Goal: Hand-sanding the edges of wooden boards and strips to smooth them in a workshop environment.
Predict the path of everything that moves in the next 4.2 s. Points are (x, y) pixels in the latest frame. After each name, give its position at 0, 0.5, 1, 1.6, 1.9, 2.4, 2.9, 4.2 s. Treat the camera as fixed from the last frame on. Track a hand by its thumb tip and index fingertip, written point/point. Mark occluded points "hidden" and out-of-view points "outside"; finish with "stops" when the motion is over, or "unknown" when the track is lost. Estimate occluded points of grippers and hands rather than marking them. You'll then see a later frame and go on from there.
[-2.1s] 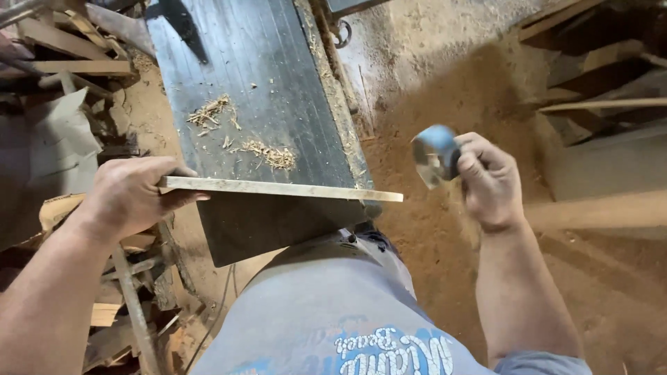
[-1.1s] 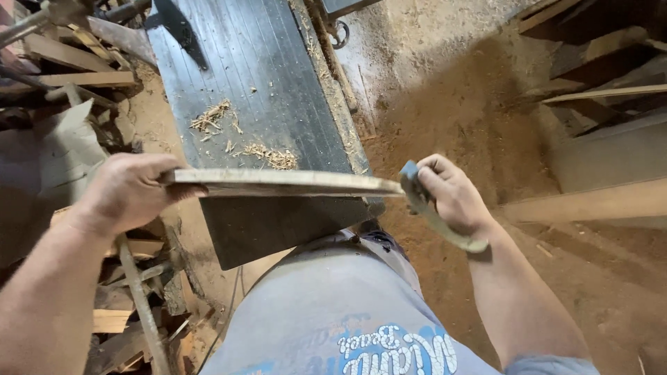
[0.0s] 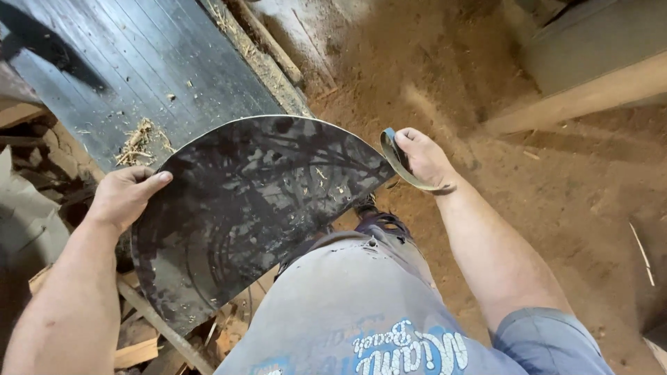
folded blue sandpaper strip: (396, 161) (439, 143) (384, 198) (333, 225) (353, 200) (367, 130) (356, 118) (348, 114)
left hand: (169, 176)/(150, 191) (192, 163)/(179, 160) (381, 201)/(376, 204) (332, 226)/(338, 214) (353, 214)/(345, 179) (335, 131)/(309, 99) (335, 127)/(308, 95) (333, 125)/(306, 94)
right hand: (394, 135)/(395, 148) (443, 113)/(436, 117) (393, 220)/(368, 179) (380, 256)/(351, 223) (383, 222)/(366, 192) (379, 143)/(368, 132) (368, 128)/(375, 128) (359, 126)/(368, 126)

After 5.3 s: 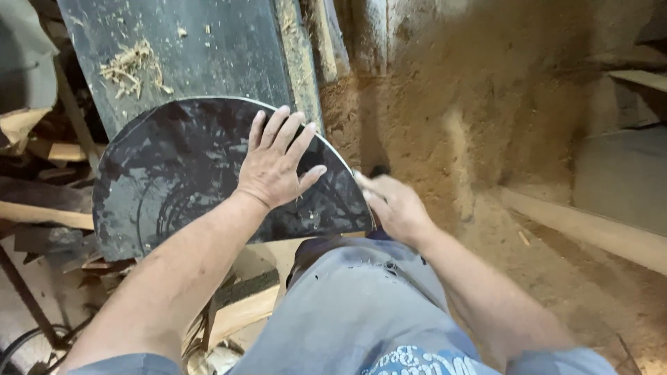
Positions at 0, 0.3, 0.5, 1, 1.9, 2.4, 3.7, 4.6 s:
folded blue sandpaper strip: hidden hidden hidden hidden hidden (396, 288) (376, 253) (382, 254)
left hand: (325, 168)/(313, 124) (326, 167)/(313, 123) (325, 169)/(312, 124) (324, 168)/(311, 123) (324, 171)/(312, 126) (324, 173)/(312, 130) (324, 180)/(315, 137) (322, 179)/(312, 137)
right hand: (364, 194)/(357, 182) (361, 191)/(357, 183) (358, 194)/(358, 187) (355, 183)/(350, 172) (358, 194)/(353, 182) (372, 234)/(368, 214) (376, 264)/(374, 227) (376, 258)/(369, 223)

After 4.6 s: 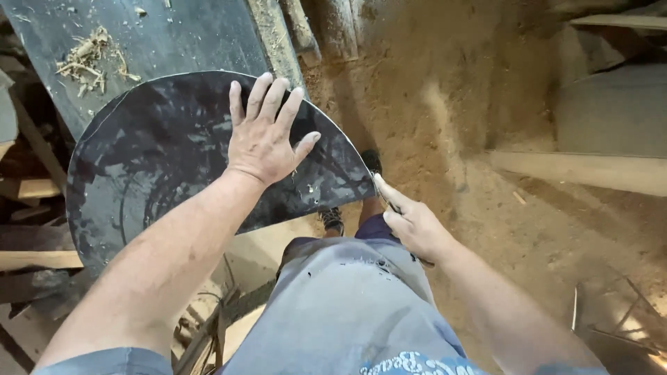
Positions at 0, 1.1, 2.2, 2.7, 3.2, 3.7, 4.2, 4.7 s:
folded blue sandpaper strip: (392, 205) (386, 191) (396, 205) (389, 196) (394, 197) (387, 178) (361, 138) (369, 146)
right hand: (387, 210)/(373, 177) (381, 202)/(364, 170) (391, 213)/(375, 178) (391, 212)/(375, 178) (395, 207)/(373, 174) (393, 193)/(369, 162) (366, 149)/(347, 123) (367, 153)/(352, 132)

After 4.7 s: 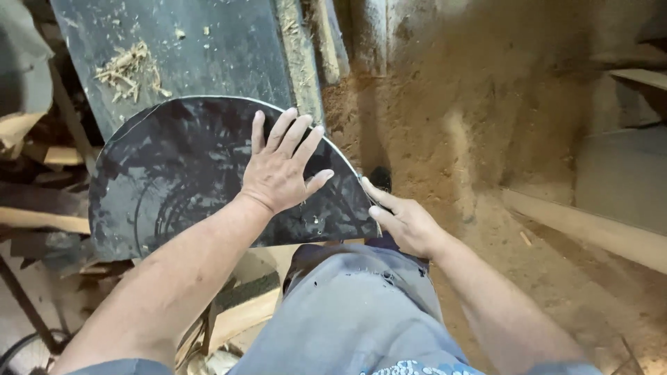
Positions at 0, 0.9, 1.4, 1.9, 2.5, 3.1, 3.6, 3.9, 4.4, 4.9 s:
dark semicircular plywood board: (226, 175) (223, 174) (222, 177) (208, 185) (133, 226) (148, 238) (84, 243) (105, 269) (39, 358) outside
folded blue sandpaper strip: (375, 202) (348, 157) (338, 153) (421, 198) (286, 261) (57, 248) (30, 238) (28, 264) outside outside
left hand: (331, 173)/(320, 129) (331, 171)/(316, 121) (330, 172)/(313, 120) (322, 179)/(310, 130) (269, 303)/(286, 239) (71, 246)/(73, 244) (36, 255)/(48, 233) (32, 273)/(34, 256) (3, 359)/outside outside
right hand: (372, 210)/(361, 184) (352, 168)/(337, 145) (348, 166)/(331, 144) (415, 221)/(417, 189) (275, 273)/(267, 245) (260, 160)/(284, 156) (252, 199)/(272, 190) (293, 217)/(300, 202) (146, 345)/(126, 305) (95, 371)/(100, 318)

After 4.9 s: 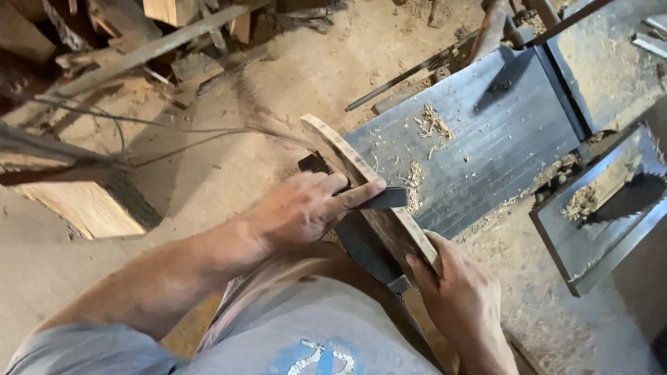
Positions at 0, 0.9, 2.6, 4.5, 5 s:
folded blue sandpaper strip: (381, 198) (376, 189) (292, 106) (297, 109) (288, 105)
left hand: (328, 200)/(378, 184) (351, 203)/(378, 199) (282, 114)/(295, 105) (293, 108)/(293, 121) (290, 106)/(299, 104)

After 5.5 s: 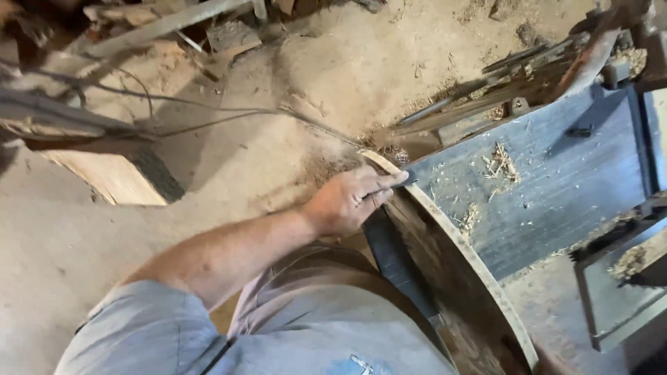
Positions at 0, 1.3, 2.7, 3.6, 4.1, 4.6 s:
dark semicircular plywood board: (448, 266) (440, 279) (427, 267) (439, 265) (451, 281) (472, 314)
folded blue sandpaper strip: (398, 181) (409, 227) (356, 166) (377, 166) (490, 306) (518, 372)
left hand: (388, 197)/(405, 178) (400, 239)/(423, 226) (361, 171)/(375, 162) (371, 177)/(386, 163) (456, 309)/(508, 312) (500, 365)/(544, 365)
right hand: (512, 349)/(509, 337) (486, 350)/(496, 352) (482, 336)/(482, 315) (487, 353)/(492, 326) (489, 360)/(492, 329) outside/(496, 343)

